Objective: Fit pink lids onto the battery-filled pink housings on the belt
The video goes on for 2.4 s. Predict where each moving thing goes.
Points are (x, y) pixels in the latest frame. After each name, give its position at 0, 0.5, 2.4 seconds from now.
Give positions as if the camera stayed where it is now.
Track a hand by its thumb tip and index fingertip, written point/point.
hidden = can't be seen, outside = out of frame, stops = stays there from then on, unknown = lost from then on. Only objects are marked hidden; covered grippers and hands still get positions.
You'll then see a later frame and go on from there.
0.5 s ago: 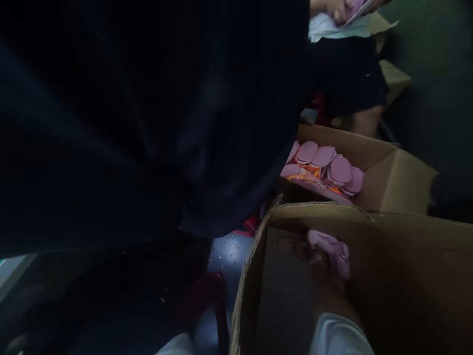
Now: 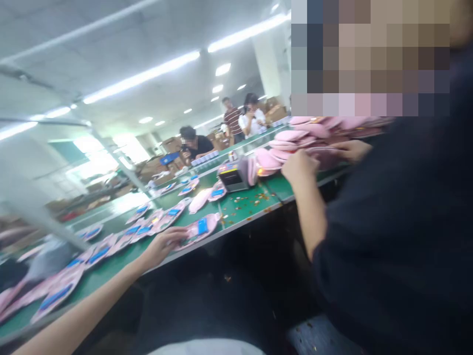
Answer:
pink lid with red wire: hidden (270, 293) (179, 218)
pink housing with blue battery: (197, 232) (196, 231) (181, 233)
left hand: (183, 238)/(191, 238) (179, 239)/(184, 244) (178, 226)/(180, 219)

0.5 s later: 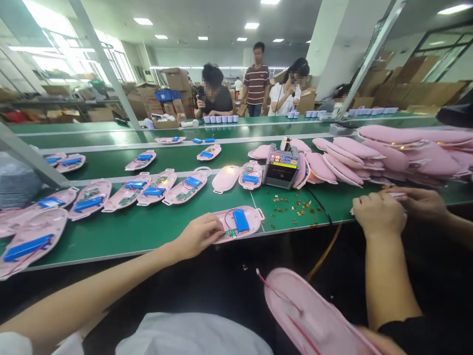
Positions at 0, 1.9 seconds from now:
pink lid with red wire: (310, 316) (209, 197)
pink housing with blue battery: (235, 224) (211, 216)
left hand: (220, 232)/(221, 237) (205, 205)/(208, 197)
right hand: (366, 189)/(368, 210) (211, 190)/(208, 190)

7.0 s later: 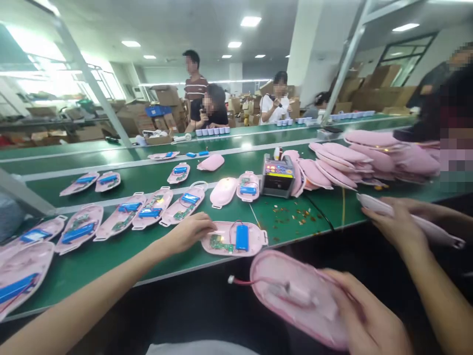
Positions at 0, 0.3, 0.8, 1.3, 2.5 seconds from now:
pink lid with red wire: (302, 298) (235, 227) (217, 213) (214, 218) (216, 212)
left hand: (210, 228)/(215, 233) (187, 220)/(190, 228) (202, 210)/(201, 211) (209, 218)/(199, 210) (203, 212)/(205, 213)
right hand: (323, 277)/(318, 266) (250, 213)/(246, 215) (233, 204)/(230, 205) (220, 204)/(223, 203) (274, 188)/(282, 193)

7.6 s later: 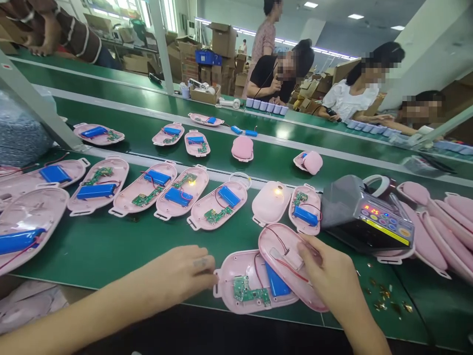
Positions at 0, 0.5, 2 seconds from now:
pink lid with red wire: (292, 264) (279, 262) (270, 246)
left hand: (211, 274)/(222, 287) (254, 250)/(248, 248) (250, 232)/(252, 230)
right hand: (302, 243)/(295, 237) (297, 251)/(285, 237) (369, 245)/(363, 249)

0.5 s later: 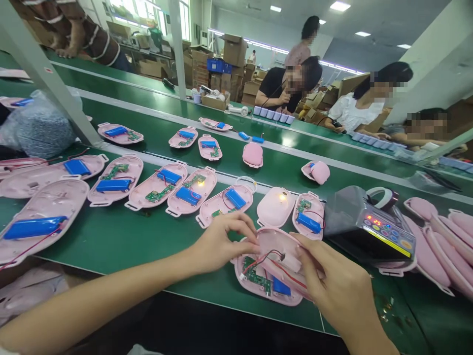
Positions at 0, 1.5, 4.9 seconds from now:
pink lid with red wire: (285, 261) (275, 247) hidden
left hand: (261, 249)/(255, 247) (256, 233)/(258, 231) unknown
right hand: (302, 252)/(290, 239) (371, 252)/(365, 256) outside

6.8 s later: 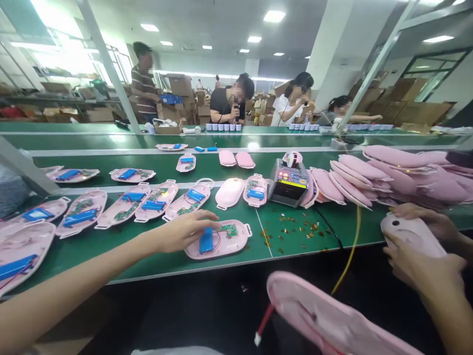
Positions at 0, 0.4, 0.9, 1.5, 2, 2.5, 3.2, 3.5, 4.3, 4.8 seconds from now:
pink lid with red wire: hidden (264, 229) (246, 224) (235, 211) (222, 207) (215, 208) (212, 214) (212, 209) (215, 211) (216, 207)
pink housing with blue battery: (217, 240) (198, 250) (214, 235) (215, 229) stops
left hand: (205, 232)/(221, 232) (184, 245)/(199, 243) (208, 239)/(209, 240) (201, 212)/(203, 216) (198, 206)/(197, 206) (203, 211)/(207, 206) (203, 213)/(204, 206) (201, 213)/(206, 210) (203, 206)/(206, 207) (203, 207)/(209, 205)

